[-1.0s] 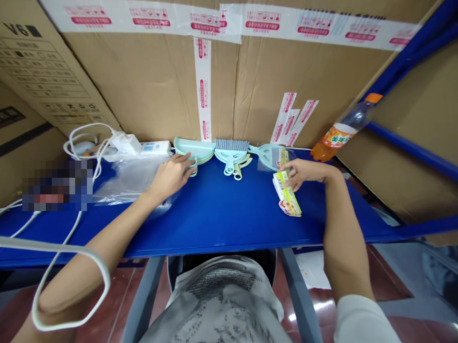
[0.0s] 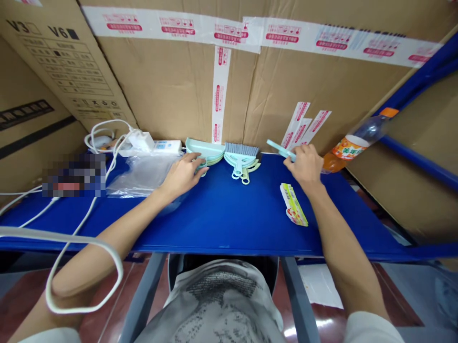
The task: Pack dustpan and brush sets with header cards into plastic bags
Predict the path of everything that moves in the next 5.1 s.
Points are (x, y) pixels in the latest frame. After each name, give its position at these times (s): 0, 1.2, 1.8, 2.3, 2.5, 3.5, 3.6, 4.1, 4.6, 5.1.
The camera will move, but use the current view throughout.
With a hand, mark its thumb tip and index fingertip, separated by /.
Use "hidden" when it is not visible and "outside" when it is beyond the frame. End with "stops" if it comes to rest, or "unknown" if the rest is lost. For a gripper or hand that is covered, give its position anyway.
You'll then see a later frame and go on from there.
yellow-green header card: hidden (302, 175) (301, 177) (300, 176) (300, 177) (289, 204) (288, 203) (289, 199) (298, 204) (290, 199)
light blue dustpan: (285, 152) (229, 164) stops
clear plastic bag: (315, 168) (241, 168) stops
left hand: (206, 166)/(206, 162) (216, 175)/(212, 172) (216, 176)/(211, 175) stops
right hand: (290, 157)/(290, 155) (296, 167)/(298, 165) (293, 172)/(299, 167) (293, 169)/(296, 167) (296, 170)/(296, 167) (291, 187)/(288, 184) (293, 193)/(293, 186) (295, 194)/(298, 190) (291, 192)/(296, 188) (291, 190)/(292, 183)

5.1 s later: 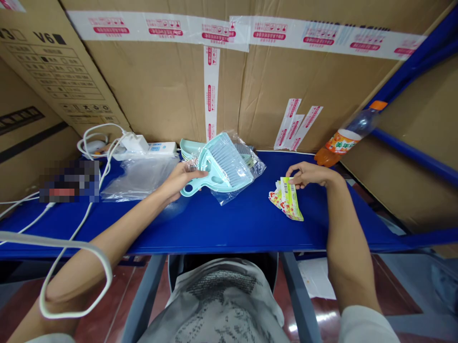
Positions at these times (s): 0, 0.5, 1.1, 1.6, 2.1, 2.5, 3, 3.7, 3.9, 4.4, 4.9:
yellow-green header card: (286, 195) (285, 193) (282, 193) (282, 186) (291, 198) (294, 202) (289, 202) (290, 202) (291, 202) (292, 204) (283, 206)
light blue dustpan: (220, 164) (220, 164) (220, 166) (220, 165) (220, 166) (219, 165) (219, 165) (219, 164) (218, 164) (219, 164) (224, 173)
light blue hand brush: (221, 167) (221, 167) (222, 169) (222, 168) (221, 169) (221, 168) (220, 168) (220, 167) (220, 167) (221, 167) (226, 176)
right hand: (286, 186)/(287, 179) (290, 185)/(294, 179) (290, 189)/(293, 183) (293, 179)/(296, 175) (290, 188)/(287, 184) (276, 187)/(283, 176) (276, 189)/(278, 178) (283, 197)/(277, 180) (280, 193)/(277, 179) (278, 186)/(278, 182) (258, 163)/(258, 162)

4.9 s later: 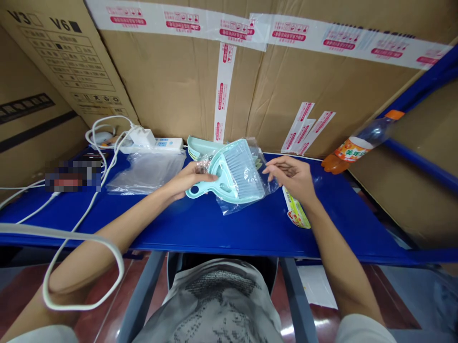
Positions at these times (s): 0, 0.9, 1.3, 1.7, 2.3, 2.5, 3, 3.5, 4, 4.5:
light blue dustpan: (232, 173) (242, 168) (253, 161) (257, 157) (243, 171) (246, 170) (247, 161) (248, 161) (244, 163) (209, 150)
light blue hand brush: (233, 176) (243, 170) (253, 164) (256, 160) (244, 175) (247, 175) (252, 163) (253, 165) (270, 168) (250, 142)
clear plastic bag: (242, 177) (240, 172) (215, 156) (147, 170) (151, 170) (151, 170) (151, 170) (151, 170) (151, 170) hidden
left hand: (220, 182)/(219, 174) (213, 173)/(212, 158) (193, 158)/(191, 144) (133, 172)/(130, 160) (225, 178)/(218, 163) (228, 186)/(221, 172) (232, 193)/(230, 183) (234, 204)/(235, 189) (229, 200)/(226, 190) (204, 157)/(198, 155)
right hand: (267, 165)/(267, 165) (262, 163)/(265, 170) (276, 156)/(276, 164) (277, 154)/(278, 162) (261, 165)/(265, 173) (274, 158)/(273, 158) (230, 200)/(236, 170) (219, 212)/(232, 172) (230, 208)/(244, 187) (250, 174)/(246, 151)

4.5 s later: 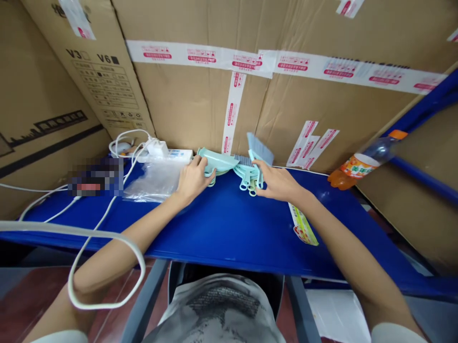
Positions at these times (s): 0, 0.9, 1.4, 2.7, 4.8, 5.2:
light blue hand brush: (256, 156) (248, 166) (250, 167) (253, 169) (257, 175) (256, 172)
stack of pastel hand brushes: (245, 172) (246, 172) (249, 171) (255, 175) (257, 182) (256, 179)
left hand: (213, 168)/(207, 166) (215, 175)/(214, 174) (213, 175)/(215, 172) (213, 175)/(214, 172) (251, 184)/(247, 167) (251, 187)/(249, 169)
right hand: (256, 187)/(252, 164) (241, 190)/(246, 186) (254, 184)/(253, 184) (262, 193)/(262, 192) (265, 194)/(260, 192) (268, 188)/(262, 177)

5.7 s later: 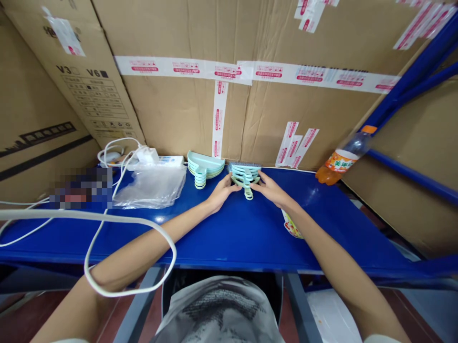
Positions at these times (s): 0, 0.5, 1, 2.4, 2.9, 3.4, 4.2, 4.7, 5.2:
left hand: (243, 187)/(239, 168) (235, 190)/(238, 170) (207, 180)/(205, 178) unknown

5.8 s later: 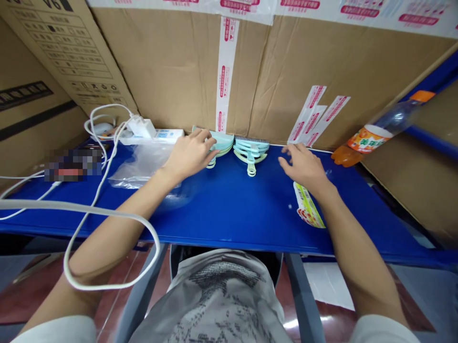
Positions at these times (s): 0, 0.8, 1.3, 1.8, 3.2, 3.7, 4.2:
left hand: (215, 150)/(213, 147) (213, 159)/(211, 150) (213, 159)/(211, 151) (213, 159)/(211, 152) (213, 160)/(210, 152) (216, 153)/(212, 150) (214, 153)/(212, 151)
right hand: (278, 161)/(280, 155) (249, 175)/(243, 166) (252, 176)/(248, 170) (253, 178)/(247, 171) (252, 172)/(244, 171) (253, 170)/(245, 160) (250, 172)/(243, 164)

